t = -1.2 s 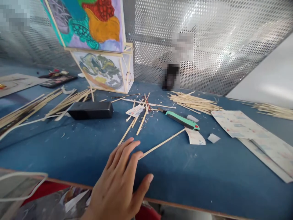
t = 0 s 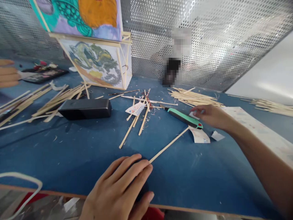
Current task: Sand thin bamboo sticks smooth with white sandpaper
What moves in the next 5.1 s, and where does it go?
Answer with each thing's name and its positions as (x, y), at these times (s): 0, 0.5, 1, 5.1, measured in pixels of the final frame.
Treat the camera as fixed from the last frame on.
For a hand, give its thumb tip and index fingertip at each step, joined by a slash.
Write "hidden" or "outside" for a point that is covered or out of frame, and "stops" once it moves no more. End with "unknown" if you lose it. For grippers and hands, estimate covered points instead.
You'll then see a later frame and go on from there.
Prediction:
thin bamboo stick: (168, 145) (166, 152) (179, 154) hidden
small white sandpaper piece: (194, 114) (181, 149) (164, 209) (174, 146)
left hand: (147, 185)/(153, 167) (155, 191)/(160, 163) (161, 191)/(164, 180) unknown
right hand: (190, 111)/(191, 112) (183, 143)/(177, 135) (179, 203)/(164, 189) (182, 155)/(168, 143)

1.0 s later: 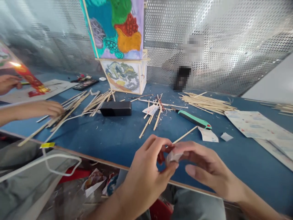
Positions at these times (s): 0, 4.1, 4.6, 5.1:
small white sandpaper piece: (174, 157) (183, 139) (199, 127) (215, 115)
right hand: (184, 164)/(174, 154) (190, 146)/(178, 136) unknown

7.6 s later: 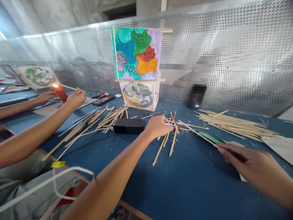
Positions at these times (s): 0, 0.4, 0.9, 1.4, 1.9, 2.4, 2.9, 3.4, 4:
thin bamboo stick: (204, 137) (215, 152) (221, 166) (223, 171) (222, 171) (205, 146) (175, 139) (174, 137) (179, 145)
green and black craft knife: (213, 141) (213, 141) (213, 141) (213, 141) (213, 141) (213, 141) (209, 137) (199, 120) (201, 128)
left hand: (173, 121)/(169, 119) (191, 111)/(190, 116) (211, 118)/(213, 120) (217, 120)/(208, 126) (212, 118)/(215, 121) (207, 127)/(217, 143) (185, 117)/(188, 123) (185, 119)/(186, 122) (193, 126)/(193, 130)
right hand: (221, 151)/(215, 148) (218, 164)/(213, 168) (229, 192)/(221, 199) (228, 190)/(218, 195) (226, 195)/(222, 200) (214, 161)/(210, 172) (206, 140)/(208, 136) (194, 123)/(198, 124) (198, 128)/(201, 129)

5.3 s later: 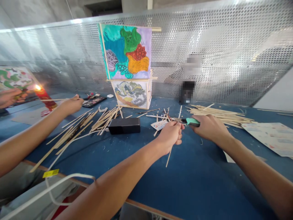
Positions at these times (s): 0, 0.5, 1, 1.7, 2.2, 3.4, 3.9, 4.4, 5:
thin bamboo stick: (174, 137) (178, 142) (173, 137) (176, 139) (173, 132) (204, 123) (211, 124) (207, 124) (199, 121)
green and black craft knife: (193, 122) (202, 116) (201, 116) (188, 124) hidden (211, 151) stops
left hand: (186, 119)/(186, 124) (191, 123)/(192, 132) (180, 117)/(182, 120) (183, 120)/(184, 122) (178, 114)/(181, 118) (202, 129)/(199, 138) (206, 129)/(205, 140) (205, 129)/(200, 140) (198, 122)/(199, 134)
right hand: (192, 125)/(193, 125) (198, 117)/(202, 119) (196, 117)/(200, 114) (185, 123)/(187, 126) unknown

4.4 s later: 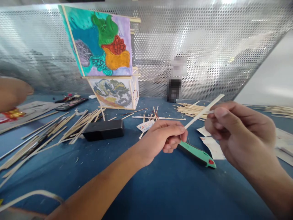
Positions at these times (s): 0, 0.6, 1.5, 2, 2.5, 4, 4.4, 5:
thin bamboo stick: (190, 123) (181, 121) (163, 126) (163, 132) (165, 131) (165, 123) (180, 128) (182, 123)
folded white sandpaper scrap: (238, 152) (238, 152) (238, 152) (234, 152) hidden (186, 131) (194, 132) (191, 133)
left hand: (188, 129)/(183, 143) (181, 122)/(182, 136) (169, 122)/(175, 120) (173, 123)/(174, 123) (176, 118)/(177, 126) (178, 121)/(177, 126) (180, 124)/(184, 137) (188, 122)/(181, 137)
right hand: (215, 109)/(211, 117) outside (201, 127)/(203, 124) (235, 148)/(246, 148) unknown

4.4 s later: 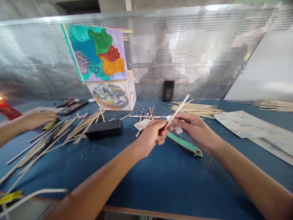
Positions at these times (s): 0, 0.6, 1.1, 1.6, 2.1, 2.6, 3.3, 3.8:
thin bamboo stick: (168, 124) (169, 120) (167, 122) (167, 126) (162, 125) (170, 119) (168, 121) (166, 127)
folded white sandpaper scrap: (175, 126) (173, 126) (171, 125) (174, 131) (167, 120) (171, 122) (173, 116) (166, 124)
left hand: (169, 121)/(172, 131) (174, 118)/(170, 132) (169, 122)/(165, 131) (170, 118)/(167, 127) (165, 117)/(164, 122) (172, 121)/(168, 123) (167, 124)/(169, 131) unknown
right hand: (172, 119)/(168, 123) (171, 119)/(168, 124) (166, 122)/(176, 133) (168, 125)/(170, 133) (167, 124)/(169, 130) (170, 122)/(171, 130) (175, 116)/(179, 125) (171, 120)/(176, 127)

